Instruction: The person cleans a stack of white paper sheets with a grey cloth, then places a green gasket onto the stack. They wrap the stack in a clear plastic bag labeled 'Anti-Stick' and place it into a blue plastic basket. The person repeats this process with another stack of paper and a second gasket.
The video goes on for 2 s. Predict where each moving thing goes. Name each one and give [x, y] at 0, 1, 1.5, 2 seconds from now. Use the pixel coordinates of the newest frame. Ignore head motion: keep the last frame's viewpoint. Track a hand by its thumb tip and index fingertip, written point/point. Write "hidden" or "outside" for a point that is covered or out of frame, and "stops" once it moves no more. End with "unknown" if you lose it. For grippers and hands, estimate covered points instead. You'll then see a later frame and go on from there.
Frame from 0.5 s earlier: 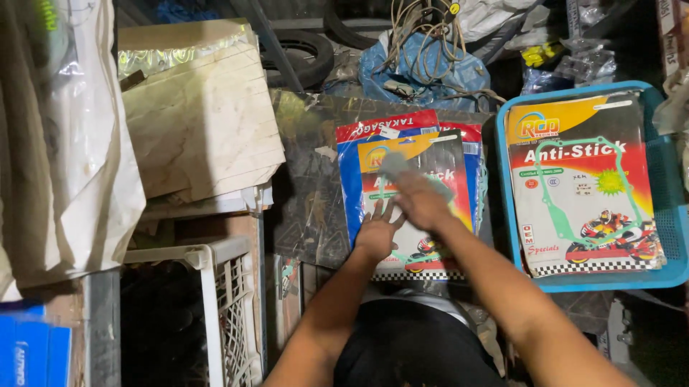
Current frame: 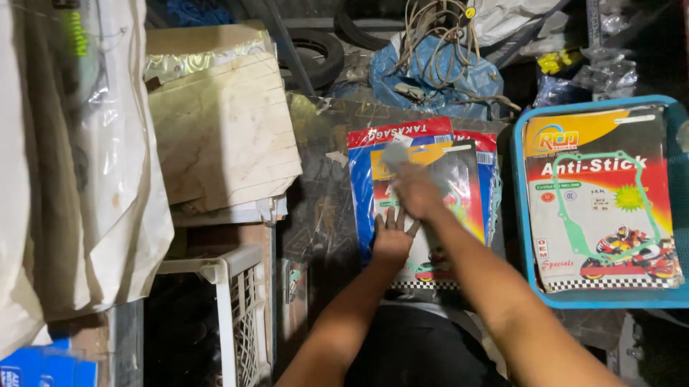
grey cloth: [402, 163] [410, 190] [412, 202] [412, 223]
left hand: [404, 249]/[417, 222] [376, 229]/[387, 212] [408, 246]/[412, 225] [416, 205]/[415, 202]
right hand: [386, 176]/[392, 176] [399, 200]/[397, 194] [406, 218]/[402, 213] [413, 216]/[405, 206]

